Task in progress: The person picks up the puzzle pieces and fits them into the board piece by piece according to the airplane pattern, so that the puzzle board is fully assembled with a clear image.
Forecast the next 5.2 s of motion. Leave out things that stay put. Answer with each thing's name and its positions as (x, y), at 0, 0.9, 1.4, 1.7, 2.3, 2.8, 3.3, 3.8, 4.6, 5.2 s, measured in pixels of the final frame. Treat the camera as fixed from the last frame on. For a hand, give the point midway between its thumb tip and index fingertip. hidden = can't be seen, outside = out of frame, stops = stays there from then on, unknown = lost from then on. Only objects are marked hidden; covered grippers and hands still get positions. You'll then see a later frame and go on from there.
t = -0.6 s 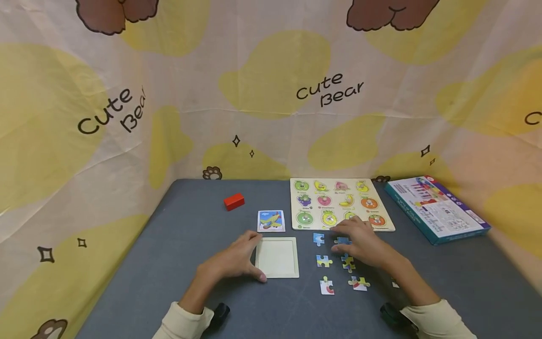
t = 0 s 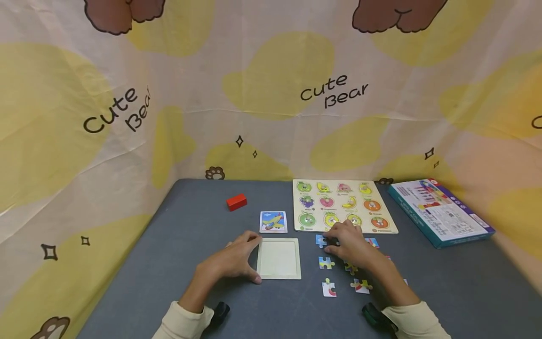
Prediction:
blue sky corner jigsaw piece: (320, 240) (321, 244) (321, 243) (316, 242) (292, 249) (272, 249) (268, 247) stops
right hand: (321, 244) (321, 246) (322, 246) (317, 245) (294, 251) (275, 251) (269, 247) (268, 246) (281, 249) (320, 249)

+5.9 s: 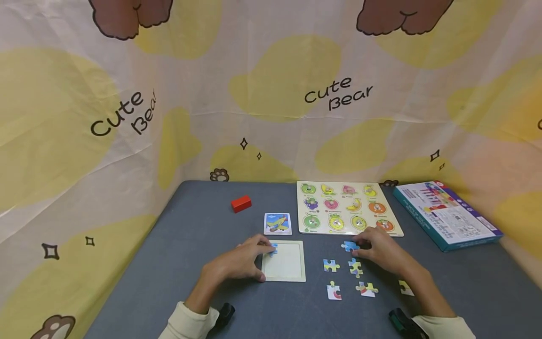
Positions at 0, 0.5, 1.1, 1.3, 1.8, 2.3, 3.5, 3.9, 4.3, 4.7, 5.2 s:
blue sky edge jigsaw piece: (350, 246) (349, 246) (349, 246) (344, 245) (318, 249) (295, 248) (281, 248) stops
right hand: (349, 250) (349, 251) (349, 253) (345, 252) (320, 254) (295, 252) (282, 251) stops

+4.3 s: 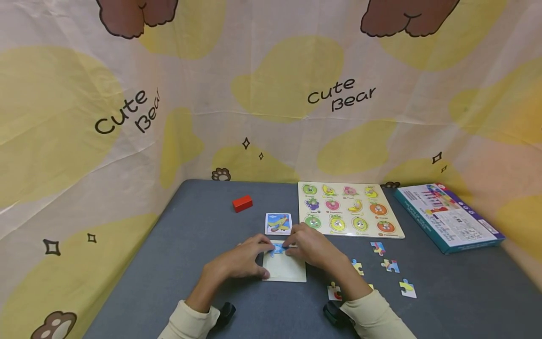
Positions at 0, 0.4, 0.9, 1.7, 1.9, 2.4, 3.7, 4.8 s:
blue and red corner jigsaw piece: (379, 249) (379, 249) (379, 249) (379, 249) (379, 249) (379, 249) (378, 248) (347, 248)
right hand: (283, 251) (283, 251) (286, 250) (337, 253) (348, 252) (369, 246) (378, 251) (345, 251)

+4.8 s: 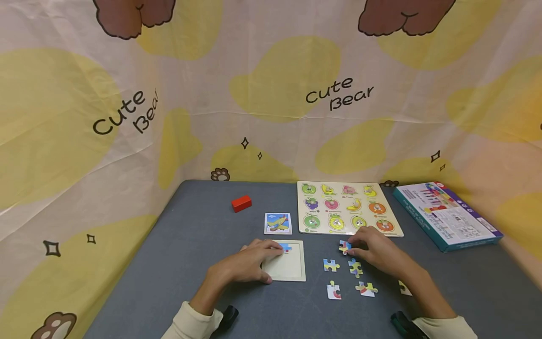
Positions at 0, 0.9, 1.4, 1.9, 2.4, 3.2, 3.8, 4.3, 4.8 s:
blue and red corner jigsaw piece: (346, 247) (304, 245) (297, 248) stops
left hand: (276, 268) (276, 267) (276, 267) (276, 268) (276, 268) (286, 264) (285, 263) (278, 265) (268, 265)
right hand: (344, 250) (304, 248) (296, 251) (294, 252) (292, 252) (291, 253) (302, 254) (326, 265) (329, 270)

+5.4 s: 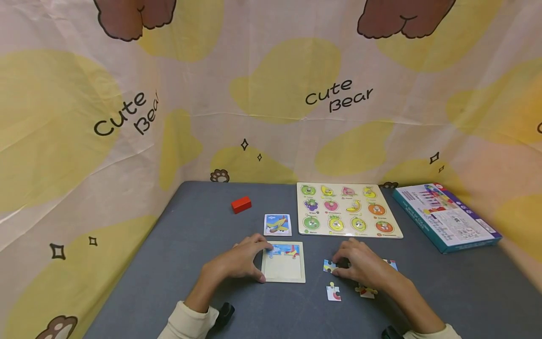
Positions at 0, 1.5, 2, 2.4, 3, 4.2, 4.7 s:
blue and yellow edge jigsaw piece: (329, 266) (278, 263) (272, 261) stops
right hand: (329, 272) (280, 265) (272, 264) (271, 262) (271, 262) (273, 258) (295, 259)

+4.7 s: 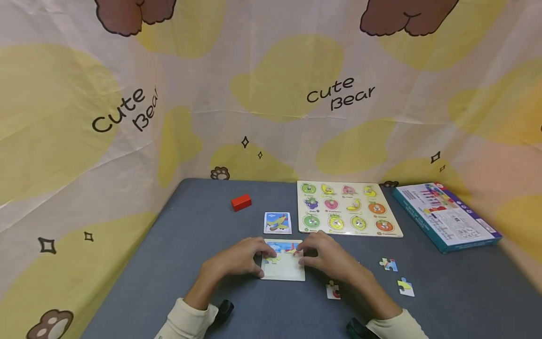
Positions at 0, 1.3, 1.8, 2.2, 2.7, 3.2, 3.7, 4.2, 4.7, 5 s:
yellow and blue interior jigsaw piece: hidden (354, 266) (354, 266) (346, 263) (321, 259) (295, 261) (284, 261) stops
right hand: (295, 258) (354, 272) (354, 272) (346, 270) (321, 264) (296, 262) (284, 261) (280, 260) (281, 259) (283, 257)

